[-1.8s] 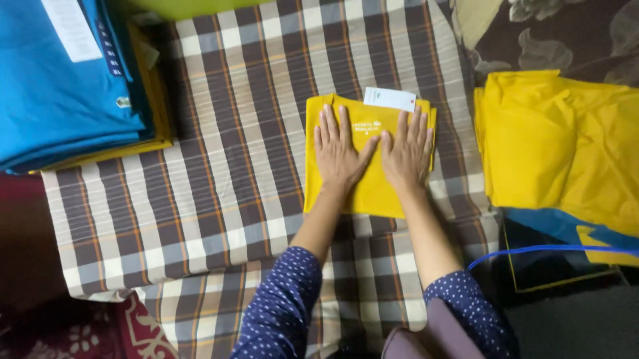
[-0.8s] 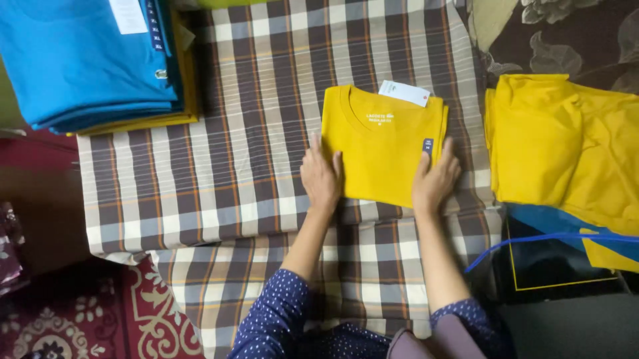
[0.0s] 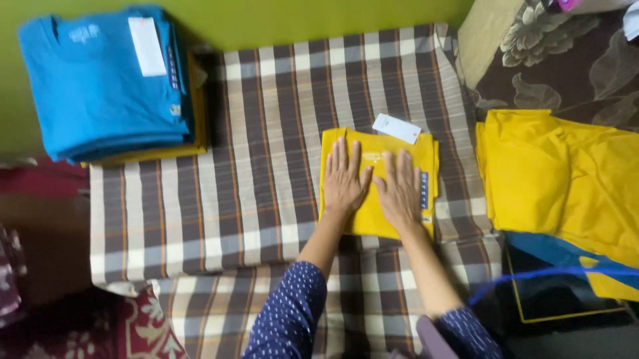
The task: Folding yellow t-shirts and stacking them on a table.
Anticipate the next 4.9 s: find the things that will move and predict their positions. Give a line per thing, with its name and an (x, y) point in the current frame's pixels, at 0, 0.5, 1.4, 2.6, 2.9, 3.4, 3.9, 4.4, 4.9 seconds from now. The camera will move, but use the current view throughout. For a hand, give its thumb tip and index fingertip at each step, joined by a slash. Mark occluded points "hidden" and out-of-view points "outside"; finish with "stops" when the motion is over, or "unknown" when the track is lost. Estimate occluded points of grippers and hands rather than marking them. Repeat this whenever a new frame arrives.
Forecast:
left hand: (370, 167)/(358, 142) (372, 136)/(347, 118) (335, 185)/(326, 191) (375, 147)/(352, 127) (363, 163)/(345, 141) (372, 173)/(355, 149) (342, 190)/(330, 171) (353, 171)/(340, 149) (373, 172)/(360, 146)
right hand: (375, 177)/(389, 152) (399, 159)/(415, 139) (424, 188)/(437, 188) (396, 165)/(410, 144) (396, 165)/(414, 144) (397, 164)/(412, 143) (398, 166)/(414, 145) (361, 197)/(363, 170) (390, 181)/(401, 157)

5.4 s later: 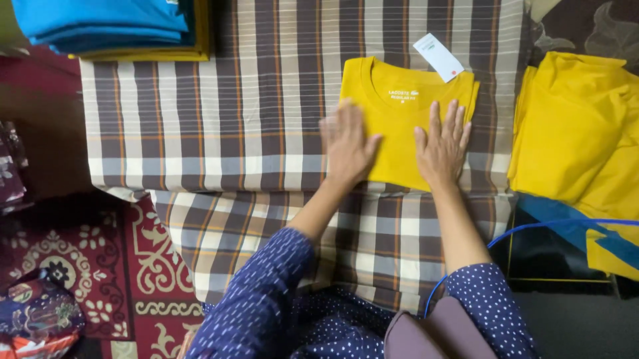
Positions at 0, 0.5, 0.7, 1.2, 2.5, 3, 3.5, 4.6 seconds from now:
folded yellow t-shirt: (402, 126) (402, 126) (402, 126) (402, 126) (402, 126) (406, 135) (396, 128) (326, 62)
left hand: (382, 133)/(360, 104) (366, 131)/(346, 104) (356, 138)/(346, 113) (401, 112)/(385, 77) (371, 141)/(354, 112) (359, 126)/(341, 109) (391, 102)/(378, 69) (258, 32)/(261, 32)
right hand: (416, 129)/(436, 103) (420, 128)/(439, 103) (420, 126)/(438, 100) (418, 122)/(441, 94) (435, 129)/(460, 107) (460, 139)/(487, 127) (419, 109)/(442, 87) (363, 41)/(374, 33)

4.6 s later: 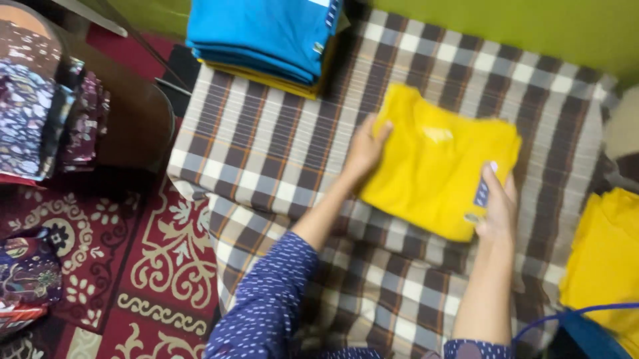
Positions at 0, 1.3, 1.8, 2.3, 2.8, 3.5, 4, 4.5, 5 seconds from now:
folded yellow t-shirt: (439, 165) outside outside stops
loose yellow t-shirt: (607, 254) (607, 254) (607, 254) (607, 254) outside (538, 232) (464, 219) (485, 110) (477, 120)
left hand: (391, 122)/(388, 120) outside unknown
right hand: (484, 163)/(492, 158) (399, 131)/(411, 108) (413, 156)/(431, 135) outside outside (442, 229)/(440, 206) (582, 217)/(592, 212) (520, 129)/(528, 108) (559, 200)/(560, 187)

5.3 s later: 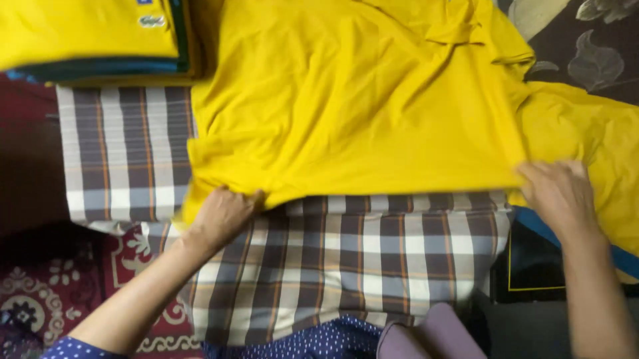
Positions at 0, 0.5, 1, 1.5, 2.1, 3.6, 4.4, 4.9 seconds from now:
loose yellow t-shirt: (354, 105) (365, 112) (344, 113) (358, 133) (366, 130) (373, 114) (369, 116) (372, 103)
left hand: (252, 204)/(251, 199) (327, 149)/(311, 121) (160, 137)/(156, 150) (180, 192)/(171, 201) (291, 122)/(270, 98) outside (349, 28)/outside (214, 3)/outside
right hand: (523, 186)/(522, 178) (386, 156)/(393, 127) (523, 160)/(547, 158) (559, 177)/(576, 186) (367, 142)/(370, 112) (436, 23)/(450, 11) (440, 19)/(456, 15) (444, 16)/(461, 9)

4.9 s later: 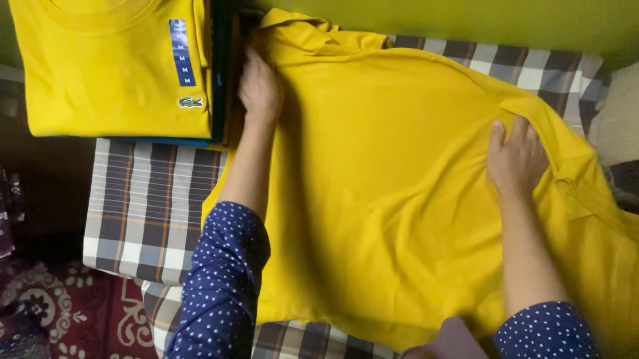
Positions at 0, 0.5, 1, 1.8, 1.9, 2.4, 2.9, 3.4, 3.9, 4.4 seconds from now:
loose yellow t-shirt: (404, 189) (400, 187) (393, 188) (373, 218) (373, 218) (383, 216) (388, 235) (393, 221) (393, 221) (404, 201)
left hand: (258, 68)/(251, 45) (424, 133)/(422, 96) (235, 181)/(207, 180) (248, 230)/(221, 207) (227, 236)/(197, 219) (193, 250)/(201, 262) (199, 285)/(184, 294) (333, 215)/(322, 183) (331, 107)/(318, 82) (271, 49)/(271, 46)
right hand: (499, 124)/(518, 120) (495, 123)/(513, 119) (494, 138)/(513, 126) (492, 251)/(519, 231) (525, 270)/(554, 254) (581, 324)/(593, 338) outside (483, 245)/(507, 225) (427, 175)/(443, 148) (518, 109)/(536, 86)

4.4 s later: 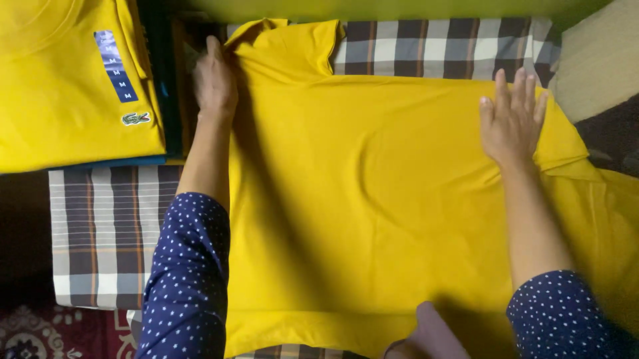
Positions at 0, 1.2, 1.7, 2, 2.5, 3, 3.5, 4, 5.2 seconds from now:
loose yellow t-shirt: (384, 199) (368, 191) (372, 194) (368, 206) (368, 206) (356, 217) (365, 231) stops
left hand: (222, 60)/(220, 56) (192, 182)/(168, 183) (171, 180)/(155, 186) (199, 187)/(171, 170) (289, 203)/(271, 174) (157, 252)/(147, 260) (274, 218)/(250, 189) (336, 157)/(324, 121) (288, 277)/(271, 245)
right hand: (484, 98)/(501, 70) (234, 211)/(220, 186) (212, 149)/(217, 130) (348, 190)/(343, 157) (309, 251)/(312, 217) (405, 254)/(420, 227) (452, 221)/(469, 195) (390, 168)/(397, 134) (316, 300)/(318, 269)

